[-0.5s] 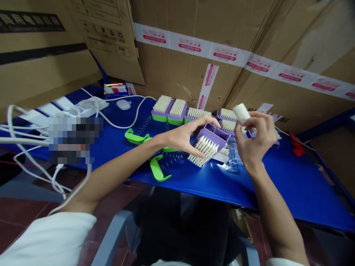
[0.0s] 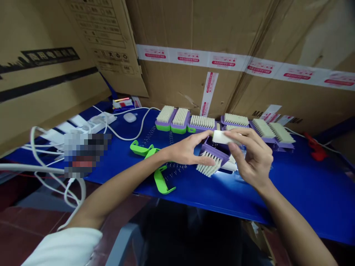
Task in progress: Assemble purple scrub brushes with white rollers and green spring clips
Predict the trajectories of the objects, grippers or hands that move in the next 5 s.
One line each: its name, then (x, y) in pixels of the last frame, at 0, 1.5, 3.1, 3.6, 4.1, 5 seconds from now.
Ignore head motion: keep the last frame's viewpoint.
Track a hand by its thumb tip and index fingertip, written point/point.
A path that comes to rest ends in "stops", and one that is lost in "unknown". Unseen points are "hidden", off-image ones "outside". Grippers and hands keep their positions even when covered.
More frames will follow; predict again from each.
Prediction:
white roller: (222, 137) (216, 142) (211, 141) (212, 139) (213, 143) (214, 138)
left hand: (217, 168)/(222, 141) (218, 155)/(223, 135) (215, 149)/(223, 139) (215, 147)/(224, 135) (217, 155)/(226, 139) (217, 155)/(220, 137)
right hand: (229, 144)/(224, 134) (215, 153)/(211, 132) unknown

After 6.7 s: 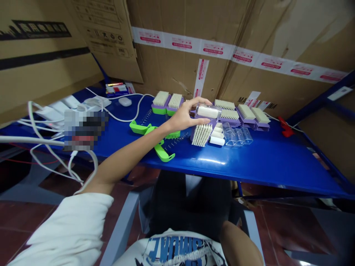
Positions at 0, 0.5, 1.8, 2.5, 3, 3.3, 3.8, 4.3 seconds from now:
purple scrub brush: (203, 131) (201, 130) (202, 128) (188, 82) (200, 86) (198, 91) (194, 98) (195, 98)
white roller: (207, 112) (207, 112) (208, 112) (212, 73) hidden hidden hidden hidden
clear plastic cover: (208, 112) (208, 112) (208, 110) (214, 72) hidden hidden hidden hidden
left hand: (210, 123)/(211, 107) (207, 122)/(212, 106) (197, 125)/(209, 105) (169, 70)/(186, 80) (174, 95)/(167, 86) (182, 111)/(172, 97) (180, 110)/(171, 97) (177, 114)/(172, 98)

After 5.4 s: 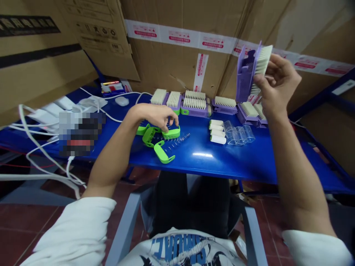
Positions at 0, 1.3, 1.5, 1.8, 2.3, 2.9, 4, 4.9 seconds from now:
purple scrub brush: (252, 74) (237, 99) (222, 110) (219, 109) (210, 114) (212, 113) (212, 117) (203, 125)
white roller: (216, 123) hidden hidden hidden hidden hidden hidden (229, 105)
green spring clip: (171, 133) (180, 87) (192, 102) (197, 102) (191, 108) (192, 113) (206, 138) hidden
left hand: (167, 131)/(175, 127) (178, 88)/(189, 86) (190, 98)/(199, 98) (197, 98)/(205, 90) (208, 125)/(204, 95) (205, 130)/(203, 101) (210, 138)/(216, 101) (204, 121)/(208, 107)
right hand: (251, 77)/(262, 56) (227, 116)/(235, 93) (216, 122)/(217, 105) (215, 119)/(211, 104) (213, 118)/(207, 107) (213, 118)/(209, 110) (213, 127)/(217, 108) (229, 112)/(230, 100)

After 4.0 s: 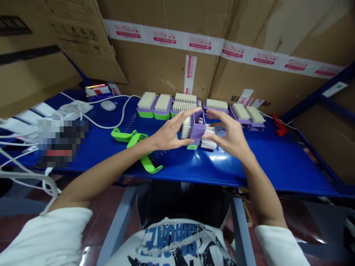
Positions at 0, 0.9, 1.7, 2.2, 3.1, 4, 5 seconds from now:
purple scrub brush: (194, 128) (188, 136) (186, 141) (184, 139) (186, 140) (181, 134) (187, 133)
white roller: hidden (215, 111) (194, 119) (193, 120) (190, 121) (183, 115) (195, 117)
clear plastic cover: hidden hidden hidden hidden hidden (221, 120) (195, 116)
left hand: (196, 146)/(201, 108) (190, 129)/(194, 114) (196, 132)/(191, 119) (196, 132)/(191, 116) (195, 123)/(197, 117) (183, 125)/(180, 111) (177, 126)/(182, 112)
right hand: (199, 135)/(203, 114) (215, 119)/(216, 107) (193, 121)/(193, 114) (190, 129)/(192, 116) (186, 131)/(194, 118) (221, 120)/(222, 109) (197, 128)/(196, 110)

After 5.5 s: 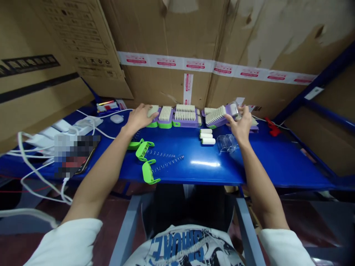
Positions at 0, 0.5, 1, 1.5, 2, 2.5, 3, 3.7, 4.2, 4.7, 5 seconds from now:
purple scrub brush: (218, 116) (213, 122) stops
purple scrub brush: (210, 111) (210, 111) (210, 111) (212, 104) (215, 97) (251, 92) (233, 109) (212, 126) (210, 127) (208, 126) (206, 127)
green spring clip: (148, 172) (148, 172) (148, 172) (148, 172) (148, 172) (152, 173) (183, 93) (195, 124) (193, 128) (193, 130) (192, 131)
left hand: (158, 113)/(152, 108) (161, 126)/(152, 108) (162, 126)/(154, 109) (162, 128)/(154, 105) (158, 137)/(160, 121) (150, 181)/(158, 173) (197, 108)/(189, 95) (199, 137)/(204, 113) (207, 140)/(202, 118) (203, 138)/(207, 111) (206, 137)/(203, 110)
right hand: (227, 112)/(236, 108) (221, 125)/(226, 126) (221, 120)/(222, 112) unknown

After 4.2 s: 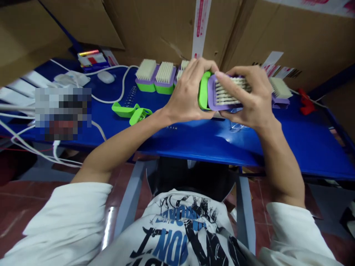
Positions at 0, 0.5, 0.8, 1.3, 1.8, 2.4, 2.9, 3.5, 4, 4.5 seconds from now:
purple scrub brush: (229, 92) (228, 88) (223, 90) (228, 71) (207, 90) (205, 103) (202, 101) (204, 104) (199, 101) (199, 102)
white roller: hidden hidden hidden hidden (221, 102) (220, 87) (218, 63) (215, 74) (209, 74) (210, 75)
green spring clip: (204, 91) (203, 95) (202, 97) (204, 106) (206, 114) hidden hidden hidden hidden hidden
left hand: (221, 110)/(218, 76) (215, 108)/(228, 64) (219, 107)/(222, 63) (219, 111)/(218, 62) (210, 106)/(213, 66) (207, 75)/(209, 81) (208, 91)/(206, 76) (209, 93)/(201, 73) (208, 91)/(203, 77) (208, 94)/(205, 76)
right hand: (212, 110)/(211, 76) (212, 102)/(211, 63) (210, 107)/(205, 70) (220, 98)/(253, 29) (225, 113)/(222, 110) (233, 108)/(228, 102) (220, 71)/(217, 59) (214, 73)/(208, 74) (206, 74)/(204, 68) (207, 78)/(204, 69)

